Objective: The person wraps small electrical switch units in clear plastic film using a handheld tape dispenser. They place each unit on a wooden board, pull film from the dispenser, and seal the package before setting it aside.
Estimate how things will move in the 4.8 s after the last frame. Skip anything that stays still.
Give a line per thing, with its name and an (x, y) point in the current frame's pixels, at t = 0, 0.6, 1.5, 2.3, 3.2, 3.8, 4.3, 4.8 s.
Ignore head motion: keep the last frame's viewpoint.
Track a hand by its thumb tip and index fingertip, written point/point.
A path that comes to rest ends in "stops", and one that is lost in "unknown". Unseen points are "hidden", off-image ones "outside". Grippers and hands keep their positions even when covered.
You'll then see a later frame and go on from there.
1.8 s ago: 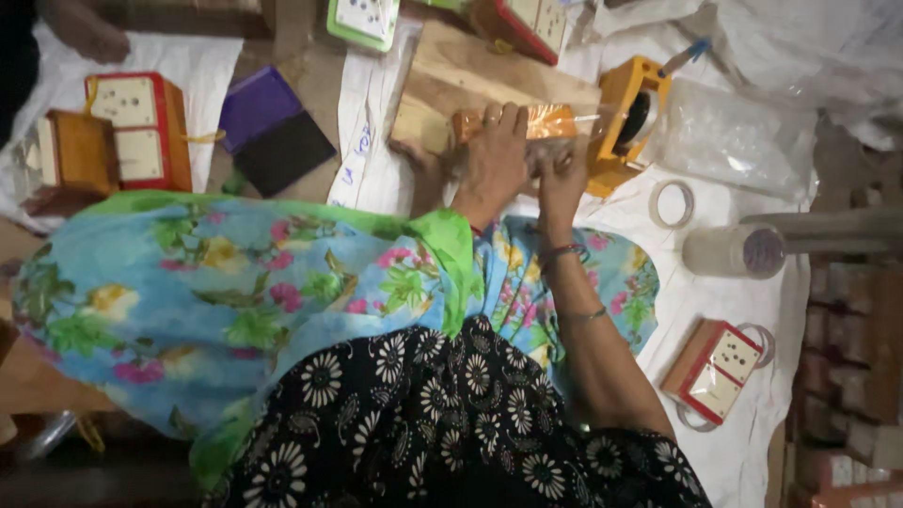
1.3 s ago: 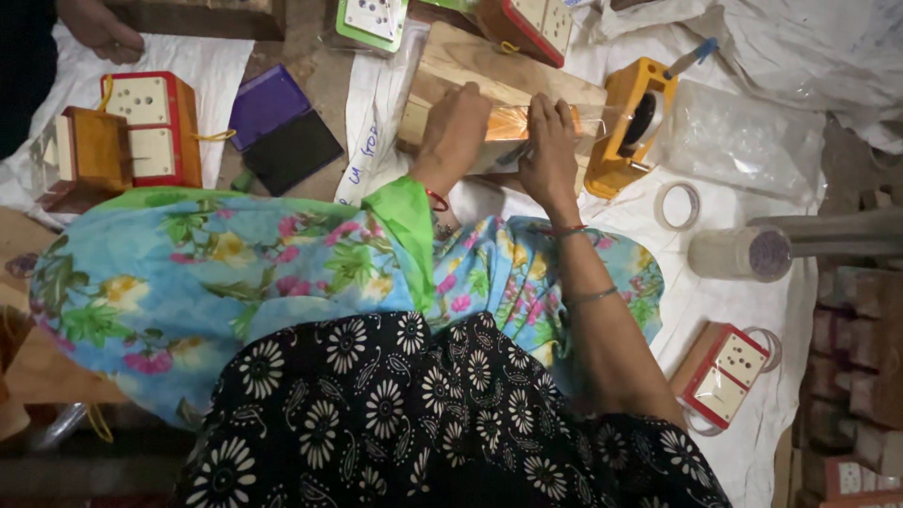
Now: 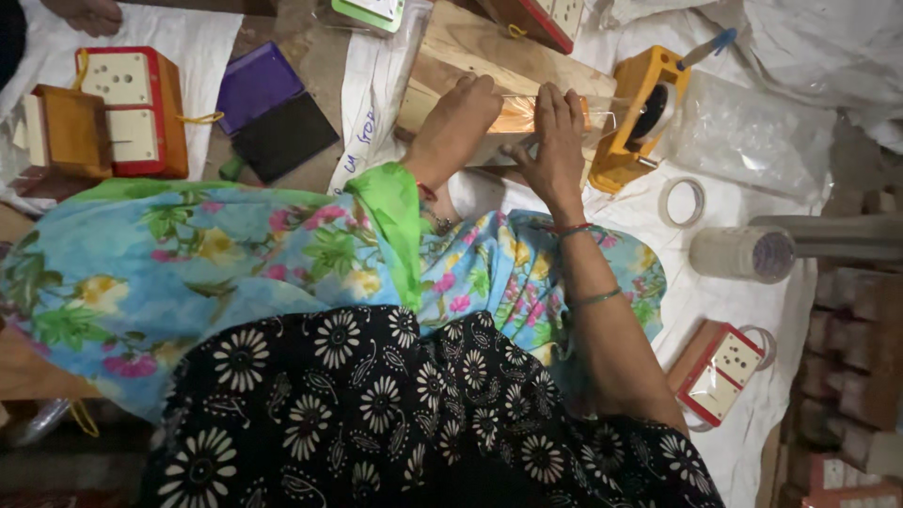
orange wooden switch unit in clear plastic: (522, 121) (509, 119) (518, 116) (519, 110) (508, 108) (509, 113) (495, 106) (490, 105)
left hand: (487, 117)/(489, 111) (472, 138)/(483, 111) (472, 140)/(478, 117) (476, 130)/(480, 115) (478, 132)/(479, 103) (498, 146)/(473, 102) (538, 120)/(526, 66) (532, 119)/(517, 64)
right hand: (505, 152)/(544, 88) (515, 144)/(558, 81) (662, 139)/(657, 143) (591, 125)/(587, 129) (501, 123)/(516, 112) (581, 156)/(593, 156) (637, 138)/(638, 136) (638, 161)/(631, 170)

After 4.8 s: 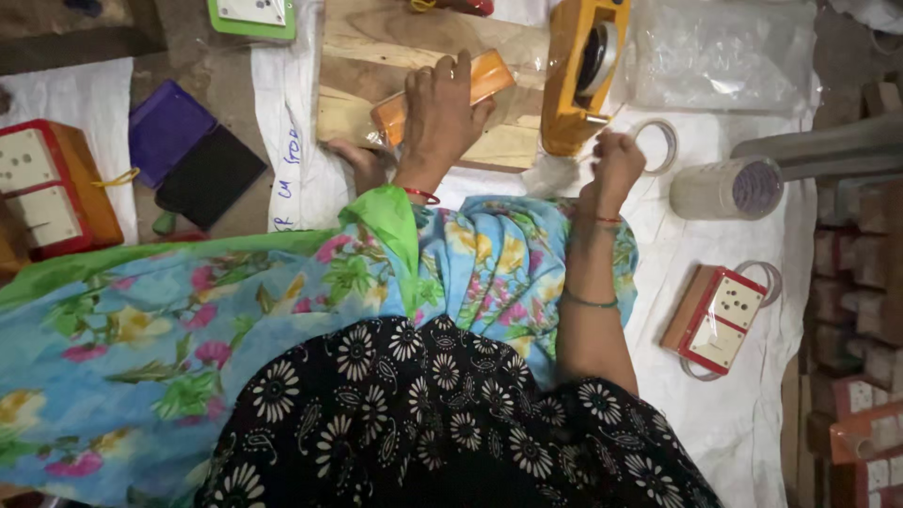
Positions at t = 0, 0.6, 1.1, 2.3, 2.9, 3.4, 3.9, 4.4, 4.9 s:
orange wooden switch unit in clear plastic: (443, 100) (442, 102) (437, 104) (448, 101) (453, 97) (456, 98) (478, 98) stops
left hand: (489, 106)/(463, 51) (489, 100)/(465, 27) (469, 86)/(476, 17) (490, 86)/(493, 65) (497, 92)/(498, 54) (490, 105)/(476, 54) (478, 127)/(466, 1) (493, 90)/(484, 76) (468, 82)/(464, 73)
right hand: (609, 128)/(604, 138) (552, 122)/(551, 126) (476, 64)/(477, 69) (500, 82)/(519, 84) (513, 106)/(531, 112) (515, 151)/(522, 151) (545, 136)/(566, 110) (504, 97)/(513, 82) (494, 132)/(480, 68)

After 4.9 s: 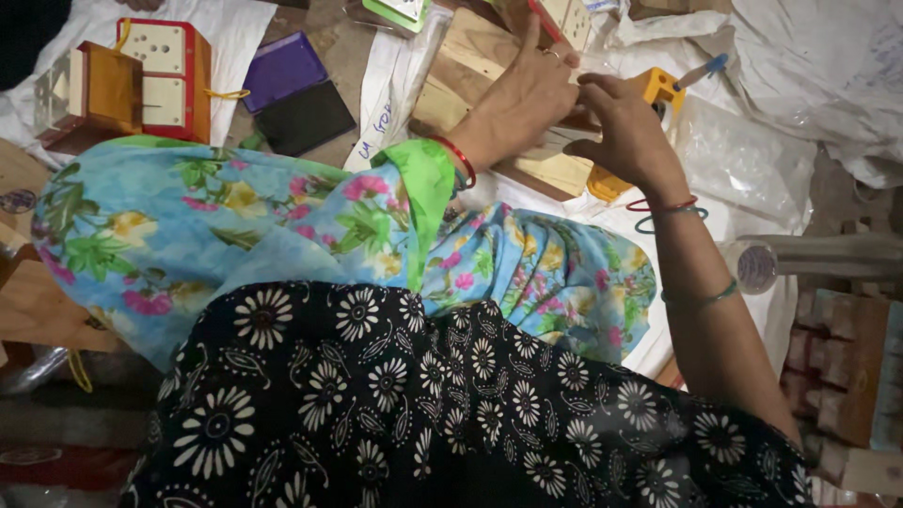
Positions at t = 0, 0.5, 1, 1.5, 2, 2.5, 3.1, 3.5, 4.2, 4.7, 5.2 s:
orange wooden switch unit in clear plastic: (564, 113) (556, 114) (556, 118) (563, 114) (562, 119) (565, 126) (574, 119) (573, 125) (567, 128) (567, 132) (572, 135)
left hand: (557, 105)/(555, 98) (563, 100)/(563, 92) (558, 104)/(565, 92) (566, 117)/(576, 100) (569, 103)/(565, 100) (574, 111)/(572, 107) (601, 124)/(618, 93) (592, 134)/(601, 112) (568, 76)/(597, 73) (582, 92)/(577, 90) (586, 110)/(580, 108)
right hand: (570, 150)/(576, 92) (574, 122)/(584, 105) (572, 128)/(583, 101) (577, 121)/(589, 107) (570, 143)/(575, 113) (587, 120)/(592, 111) (667, 128)/(674, 122) (570, 172)/(605, 136) (550, 166)/(558, 117) (560, 176)/(598, 133) (556, 165)/(578, 123)

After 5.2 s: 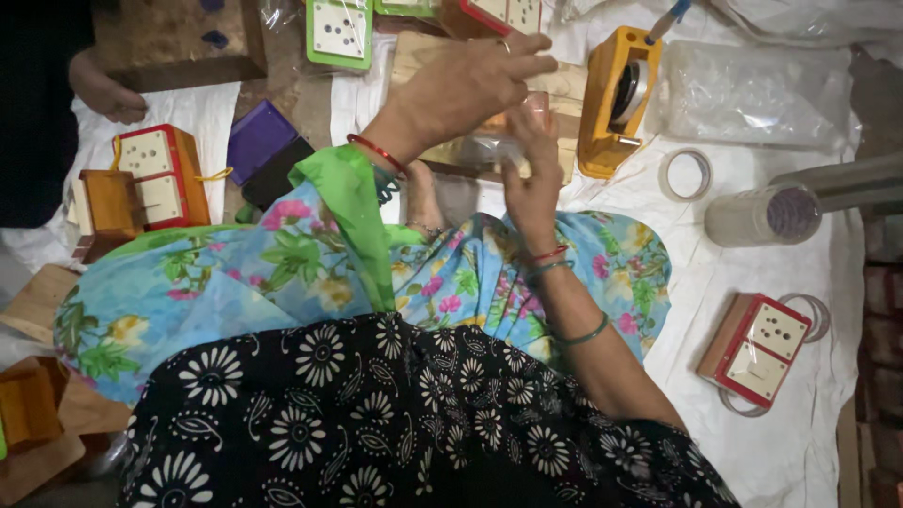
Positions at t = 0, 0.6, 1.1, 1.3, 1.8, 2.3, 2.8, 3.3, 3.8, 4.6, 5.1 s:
left hand: (507, 98)/(503, 97) (518, 102)/(519, 95) (525, 102)/(520, 85) (519, 107)/(520, 93) (504, 169)/(526, 115) (510, 132)/(509, 119) (502, 97)/(493, 90) (501, 89)/(479, 69) (563, 52)/(563, 15) (501, 136)/(490, 96) (490, 163)/(492, 121)
right hand: (504, 158)/(508, 112) (491, 169)/(484, 133) (582, 111)/(559, 99) (528, 92)/(539, 56) (518, 104)/(514, 79) (518, 103)/(528, 90) (515, 104)/(526, 91) (515, 98)/(535, 70) (514, 109)/(515, 97) (520, 113)/(508, 105) (526, 163)/(510, 134)

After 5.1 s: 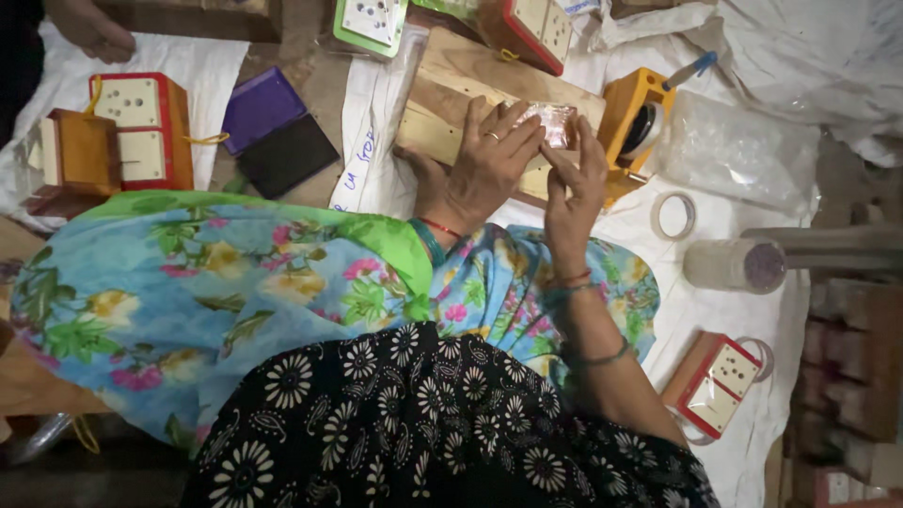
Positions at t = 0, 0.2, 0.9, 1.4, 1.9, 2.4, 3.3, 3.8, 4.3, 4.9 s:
orange wooden switch unit in clear plastic: (536, 130) (538, 121) (532, 122) (535, 117) (523, 122) (522, 124) (526, 117) (533, 115) (528, 115) (522, 117)
left hand: (518, 167)/(529, 125) (524, 174)/(528, 119) (528, 149)/(536, 136) (529, 148)/(535, 135) (529, 145)/(532, 134) (531, 145)/(531, 136) (527, 145)/(544, 115) (529, 148)/(550, 118) (525, 147)/(546, 119) (522, 146)/(543, 104)
right hand: (554, 173)/(546, 142) (647, 166)/(658, 147) (657, 145)/(650, 156) (603, 185)/(601, 187) (560, 109)/(559, 108) (552, 119)/(571, 117) (641, 160)/(653, 163) (644, 147)/(637, 150) (626, 188)/(625, 196) (570, 132)/(566, 127)

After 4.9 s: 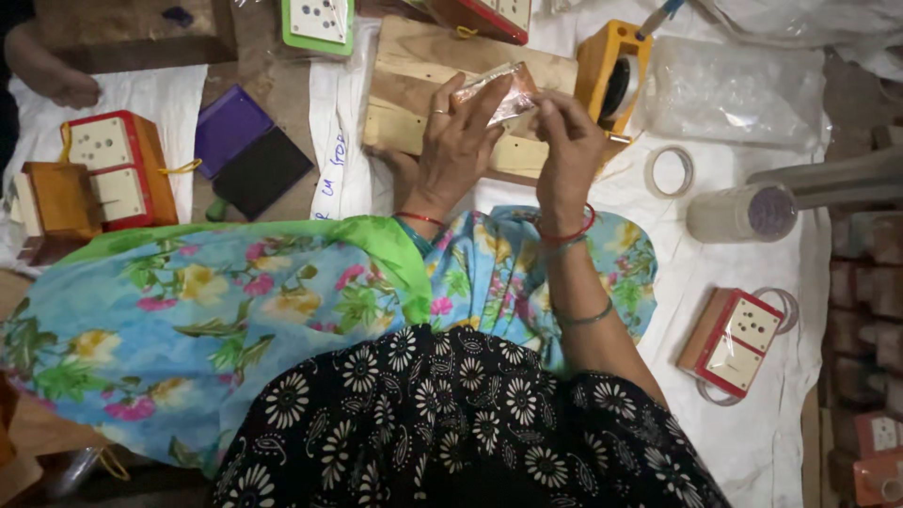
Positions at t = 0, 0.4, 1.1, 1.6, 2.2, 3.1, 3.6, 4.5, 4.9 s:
orange wooden switch unit in clear plastic: (494, 99) (498, 98) (497, 100) (505, 93) (498, 81) (492, 92) (497, 78) (476, 122) (475, 120)
left hand: (498, 129)/(510, 83) (498, 125)/(513, 91) (496, 126)/(464, 57) (494, 115)/(498, 73) (485, 111)/(445, 44) (485, 111)/(491, 74) (497, 113)/(484, 65) (483, 153)/(472, 101) (441, 155)/(417, 98)
right hand: (546, 108)/(541, 103) (517, 116)/(542, 107) (622, 131)/(634, 128) (628, 118)/(625, 118) (591, 146)/(589, 153) (507, 109)/(528, 100) (506, 122)/(520, 123) (513, 172)/(516, 173) (516, 173)/(518, 172)

